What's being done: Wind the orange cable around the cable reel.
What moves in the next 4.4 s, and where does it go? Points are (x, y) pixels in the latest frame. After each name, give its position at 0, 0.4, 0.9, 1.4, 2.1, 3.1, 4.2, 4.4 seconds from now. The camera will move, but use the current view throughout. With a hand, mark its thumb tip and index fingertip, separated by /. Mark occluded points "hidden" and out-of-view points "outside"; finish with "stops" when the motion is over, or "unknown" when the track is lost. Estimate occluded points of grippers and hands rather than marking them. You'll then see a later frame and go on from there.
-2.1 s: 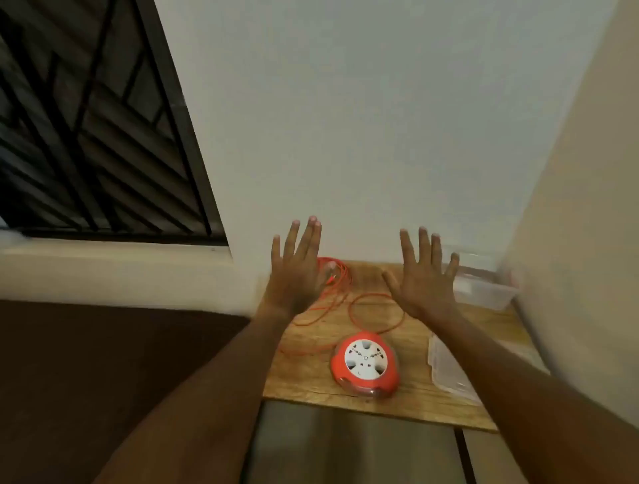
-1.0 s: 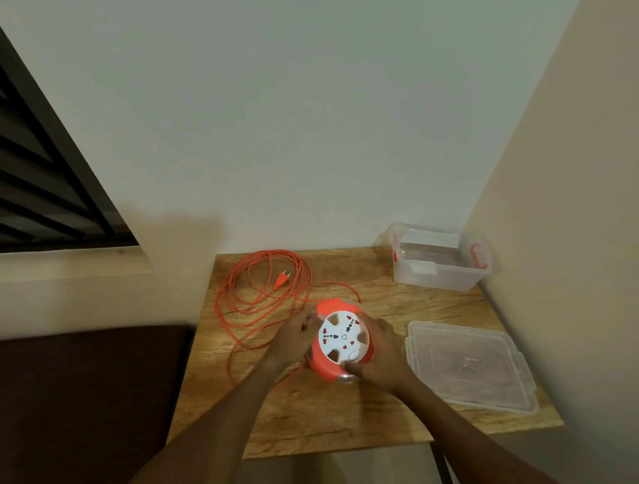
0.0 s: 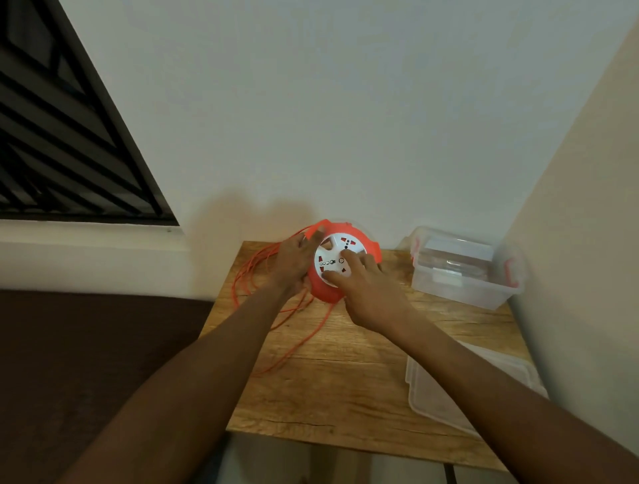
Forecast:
orange and white cable reel: (342, 260) (325, 270) (313, 285) (313, 267) (312, 265) (301, 247) (311, 258) (313, 254)
orange cable with plug: (257, 284) (248, 282) (250, 309) (243, 276) (256, 303) (260, 305) (265, 301) (267, 293)
left hand: (326, 225)/(328, 238) (310, 237)/(316, 246) (311, 246)/(313, 260) (301, 234)/(303, 251) (307, 231)/(307, 249) (291, 213)/(302, 232) (312, 224)/(312, 237) (316, 221)/(313, 234)
right hand: (351, 300)/(328, 272) (352, 301)/(326, 281) (335, 308)/(298, 294) (316, 286)/(297, 248) (342, 289)/(318, 286) (306, 270)/(317, 224) (326, 272)/(292, 259) (328, 265)/(298, 241)

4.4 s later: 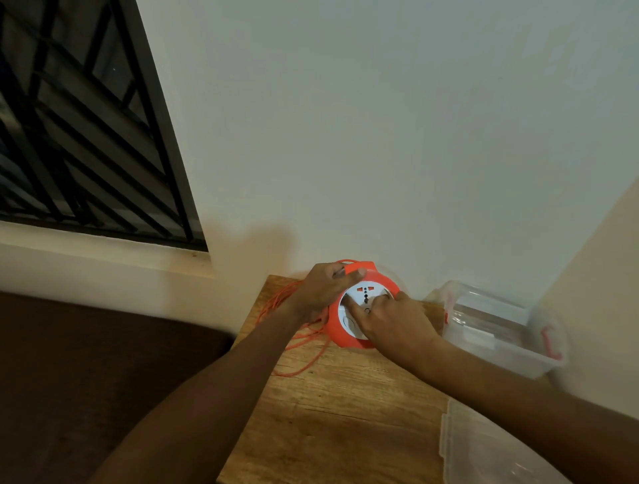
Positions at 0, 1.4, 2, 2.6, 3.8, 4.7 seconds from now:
orange and white cable reel: (364, 306) (370, 281) (364, 285) (362, 278) (366, 306) (369, 288)
left hand: (363, 270)/(355, 281) (351, 248)/(354, 261) (354, 249)/(355, 261) (353, 243)/(349, 262) (365, 270)/(356, 286) (363, 253)/(360, 270)
right hand: (374, 318)/(345, 289) (360, 301)/(367, 264) (382, 307)/(354, 306) (363, 293)/(345, 265) (392, 327)/(371, 317) (388, 301)/(359, 283)

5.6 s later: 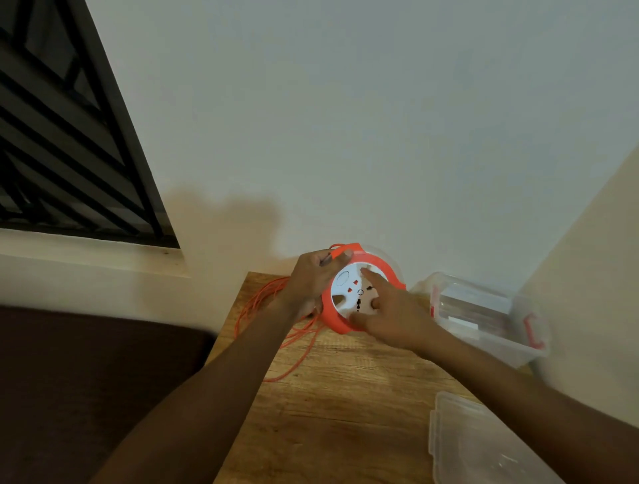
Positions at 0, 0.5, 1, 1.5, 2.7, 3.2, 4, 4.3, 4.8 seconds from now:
orange and white cable reel: (361, 289) (354, 305) (348, 310) (357, 314) (366, 333) (362, 348) (347, 355) (345, 354) (335, 348)
orange cable with plug: (267, 301) (258, 307) (257, 306) (264, 301) (275, 310) (276, 316) (271, 317) (269, 318) (263, 314)
left hand: (351, 253)/(352, 268) (350, 266)/(353, 276) (342, 272)/(338, 286) (355, 278)/(353, 287) (348, 295)/(349, 306) (354, 307)/(352, 326) (328, 313)/(333, 326) (326, 312)/(333, 323) (321, 305)/(327, 319)
right hand: (347, 314)/(361, 265) (378, 338)/(351, 332) (383, 344)/(350, 323) (367, 335)/(337, 305) (352, 362)/(362, 307) (376, 372)/(350, 362) (361, 393)/(333, 360) (364, 387)/(333, 381) (374, 382)/(354, 374)

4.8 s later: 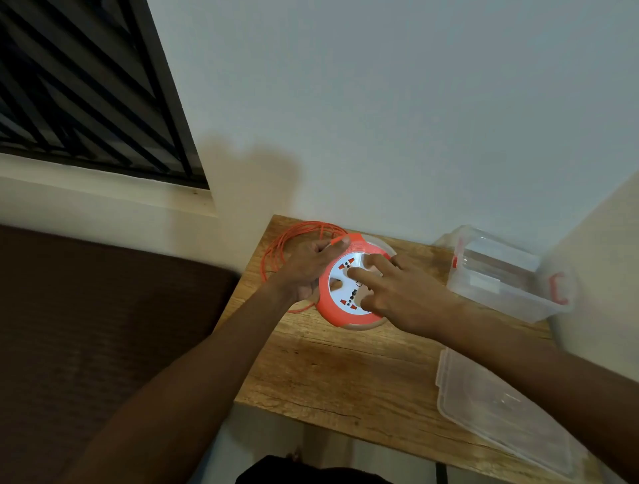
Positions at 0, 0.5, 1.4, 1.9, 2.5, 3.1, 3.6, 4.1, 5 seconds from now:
orange and white cable reel: (357, 281) (357, 284) (364, 268) (365, 257) (365, 271) (362, 266) (357, 267) (351, 259) (365, 258)
orange cable with plug: (291, 245) (288, 244) (286, 241) (284, 244) (290, 242) (284, 242) (276, 245) (267, 247) (278, 246)
left hand: (347, 240)/(351, 255) (352, 244)/(355, 256) (356, 229)/(358, 244) (349, 223)/(345, 248) (360, 235)/(358, 245) (350, 227)/(350, 242) (350, 229)/(350, 242) (341, 225)/(342, 239) (357, 218)/(347, 238)
right hand: (392, 314)/(373, 305) (380, 310)/(357, 300) (377, 302)/(351, 283) (331, 283)/(335, 246) (393, 309)/(367, 295) (391, 300)/(363, 283) (389, 302)/(357, 285) (365, 281)/(330, 254) (390, 288)/(365, 278)

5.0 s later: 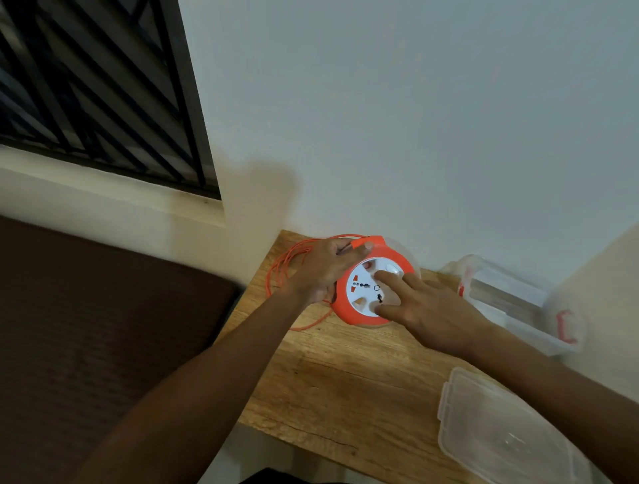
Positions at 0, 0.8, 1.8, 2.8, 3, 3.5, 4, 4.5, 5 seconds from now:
orange and white cable reel: (375, 282) (381, 297) (388, 286) (378, 288) (382, 289) (393, 289) (394, 291) (390, 289) (389, 292)
orange cable with plug: (291, 264) (305, 267) (298, 267) (294, 264) (290, 267) (295, 272) (296, 275) (290, 276) (284, 277)
left hand: (371, 243)/(358, 261) (380, 263)/(382, 268) (383, 250)/(384, 256) (372, 253)/(369, 267) (375, 254)/(371, 269) (377, 266)/(380, 265) (383, 254)/(373, 278) (376, 252)/(366, 272) (381, 253)/(373, 268)
right hand: (399, 314)/(375, 302) (392, 327)/(361, 302) (412, 326)/(387, 296) (368, 327)/(371, 263) (356, 324)/(375, 264) (374, 317)/(389, 261) (377, 312)/(390, 262) (379, 295)/(400, 263) (404, 333)/(395, 322)

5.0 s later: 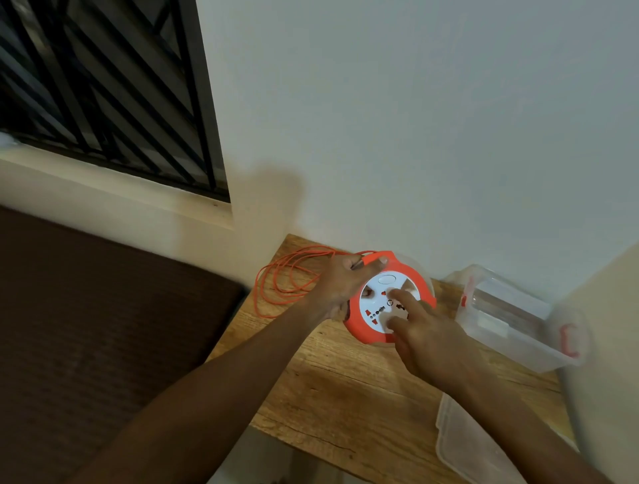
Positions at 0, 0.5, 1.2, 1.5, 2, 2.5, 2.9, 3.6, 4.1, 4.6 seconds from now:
orange and white cable reel: (389, 298) (380, 288) (373, 282) (376, 291) (386, 281) (384, 281) (378, 281) (378, 286) (380, 284) (383, 298)
orange cable with plug: (288, 279) (286, 274) (280, 272) (286, 271) (288, 270) (287, 268) (276, 268) (277, 272) (279, 268) (282, 268)
left hand: (383, 260)/(375, 273) (381, 252)/(379, 263) (366, 246)/(368, 254) (369, 253)/(372, 262) (378, 247)/(378, 259) (381, 248)/(378, 260) (370, 242)/(350, 265) (373, 246)/(375, 257) (378, 244)/(380, 253) (396, 261)/(395, 263)
right hand: (403, 339)/(395, 328) (398, 335)/(382, 318) (384, 332)/(362, 282) (398, 342)/(370, 295) (401, 325)/(370, 278) (384, 309)/(375, 260) (361, 305)/(387, 258) (391, 331)/(367, 311) (399, 326)/(365, 307) (399, 336)/(372, 314)

